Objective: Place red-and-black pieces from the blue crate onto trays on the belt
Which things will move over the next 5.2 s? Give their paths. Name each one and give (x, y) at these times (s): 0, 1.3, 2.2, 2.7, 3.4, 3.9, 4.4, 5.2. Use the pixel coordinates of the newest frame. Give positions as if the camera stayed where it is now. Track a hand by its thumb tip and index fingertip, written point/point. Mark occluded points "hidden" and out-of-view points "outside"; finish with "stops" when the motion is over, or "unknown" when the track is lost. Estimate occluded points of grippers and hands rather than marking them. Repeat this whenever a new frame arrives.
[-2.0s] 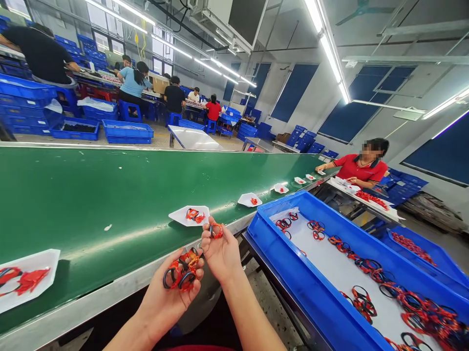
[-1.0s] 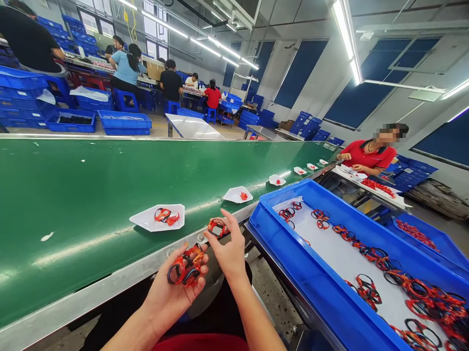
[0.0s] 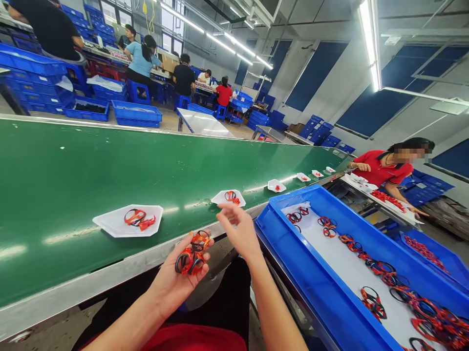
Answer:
first bunch of red-and-black pieces: (193, 253) (196, 269) (195, 256) hidden hidden hidden hidden hidden
red-and-black ring piece: hidden (217, 243) (244, 194) stops
red-and-black ring piece: hidden hidden hidden (200, 250) (212, 248) (205, 240) (206, 242) (233, 203)
left hand: (195, 238)/(205, 235) (205, 248)/(211, 247) (194, 238)/(203, 243) (194, 237)/(203, 240) (209, 247)/(209, 244) (202, 242)/(205, 246) (203, 242)/(207, 245) (199, 238)/(208, 240)
right hand: (220, 215)/(220, 204) (223, 236)/(222, 252) (234, 213)/(235, 204) (203, 254)/(203, 257) (224, 238)/(217, 248) (225, 245)/(214, 242) (220, 246)/(212, 242) (234, 210)/(233, 207)

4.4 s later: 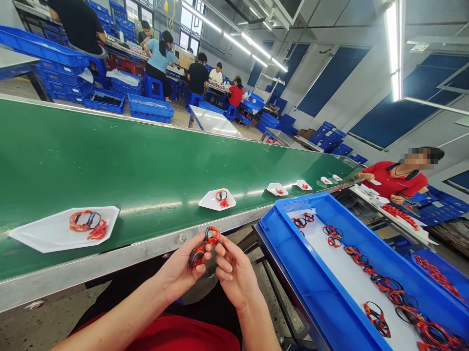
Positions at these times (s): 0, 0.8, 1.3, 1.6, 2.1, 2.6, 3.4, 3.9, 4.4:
red-and-black ring piece: (212, 235) (241, 200) (260, 190) stops
red-and-black ring piece: (196, 257) (199, 255) (201, 253) (203, 247) (218, 239) (221, 241) (221, 243) (220, 241) (239, 209)
left hand: (207, 236)/(212, 239) (205, 231)/(213, 234) (202, 230)/(211, 234) (197, 228)/(209, 230) (207, 237)/(218, 231) (214, 241)/(218, 231) (213, 240)/(218, 236) (214, 240)/(216, 237) (214, 248)/(217, 241)
right hand: (225, 241)/(217, 237) (241, 208)/(240, 205) (245, 201)/(248, 192) (213, 252)/(210, 241) (226, 240)/(225, 249) (230, 236)/(220, 243) (231, 238)/(222, 250) (231, 242)/(224, 250) (240, 216)/(236, 217)

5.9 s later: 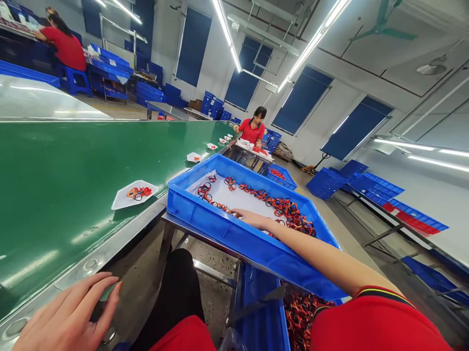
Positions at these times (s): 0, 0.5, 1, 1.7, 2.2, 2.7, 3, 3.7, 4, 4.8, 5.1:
second bunch of red-and-black pieces: hidden (239, 204) (241, 207) (214, 201) (34, 290) (49, 279) (50, 258) (60, 277) (56, 279) (44, 284) (43, 286)
right hand: (231, 225)/(227, 218) (234, 196)/(230, 203) (232, 197)/(231, 200) (204, 188)/(196, 190) (41, 300)/(2, 292) (62, 283)/(18, 278) (40, 282)/(23, 246) (118, 213)/(116, 220) (117, 213)/(111, 219) (109, 211)/(95, 216) (108, 213)/(97, 221)

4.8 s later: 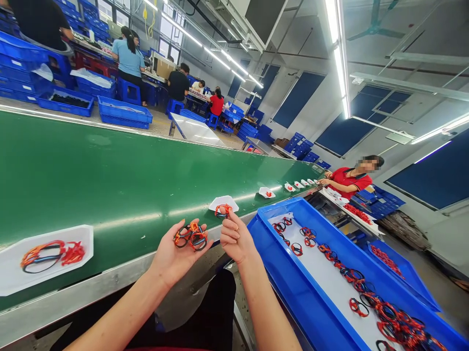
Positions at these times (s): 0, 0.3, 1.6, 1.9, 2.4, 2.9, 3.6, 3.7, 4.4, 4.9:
second bunch of red-and-black pieces: (191, 235) (191, 236) (241, 283) (239, 285) (216, 276) (206, 270) (90, 295) (83, 296) (125, 300) (131, 289)
red-and-black ring piece: hidden hidden hidden hidden (227, 291) (245, 275) (133, 231) (117, 232) stops
red-and-black ring piece: hidden hidden hidden hidden hidden hidden hidden hidden (182, 252) (197, 245)
left hand: (187, 222)/(196, 221) (187, 223)/(196, 221) (243, 269)/(248, 268) (238, 268)/(246, 269) (216, 259)/(226, 258) (208, 256)/(216, 254) (92, 283)/(99, 268) (82, 285)/(87, 272) (138, 279)/(145, 261) (138, 274)/(149, 259)
right hand: (229, 210)/(224, 210) (228, 211)/(222, 213) outside outside (236, 288)/(233, 277) (243, 271)/(236, 268) (145, 224)/(140, 226) (138, 224)/(134, 221) (184, 245)/(182, 244) (194, 242)/(191, 240)

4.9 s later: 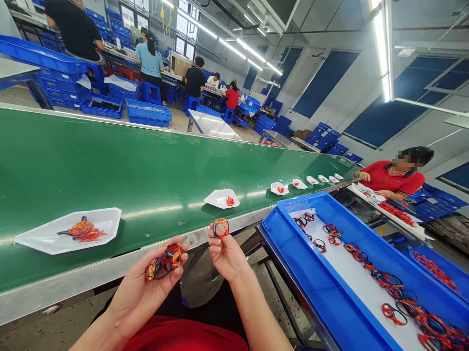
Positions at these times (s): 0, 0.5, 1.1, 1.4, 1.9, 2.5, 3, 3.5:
red-and-black ring piece: (220, 228) (193, 203) stops
red-and-black ring piece: hidden hidden (208, 243) (213, 239) (247, 196) (230, 203) stops
left hand: (169, 250)/(177, 239) (168, 245)/(181, 231) (174, 250)/(187, 238) (176, 250)/(188, 240) (174, 249)/(185, 241) (176, 249)/(189, 243) (165, 243)/(181, 237) (169, 242)/(185, 238)
right hand: (216, 227)/(213, 226) (205, 226)/(200, 220) (215, 242)/(213, 244) (218, 242)/(218, 244) (250, 197)/(248, 195) (173, 291)/(171, 274) (174, 290)/(184, 257) (173, 290)/(174, 266)

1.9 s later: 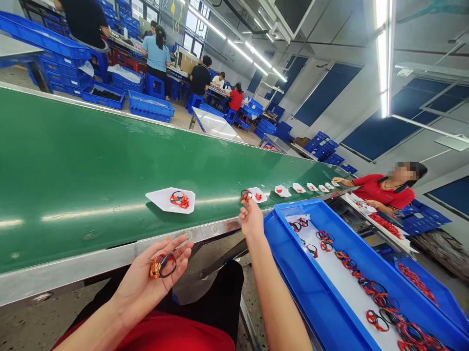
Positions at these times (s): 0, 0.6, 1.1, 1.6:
red-and-black ring piece: (247, 197) (233, 202) stops
left hand: (172, 244)/(183, 237) (174, 244)/(187, 239) (163, 238)/(180, 232) (167, 237)/(183, 234)
right hand: (249, 198)/(247, 197) (168, 285)/(168, 268) (169, 285)/(181, 252) (168, 284)/(171, 260)

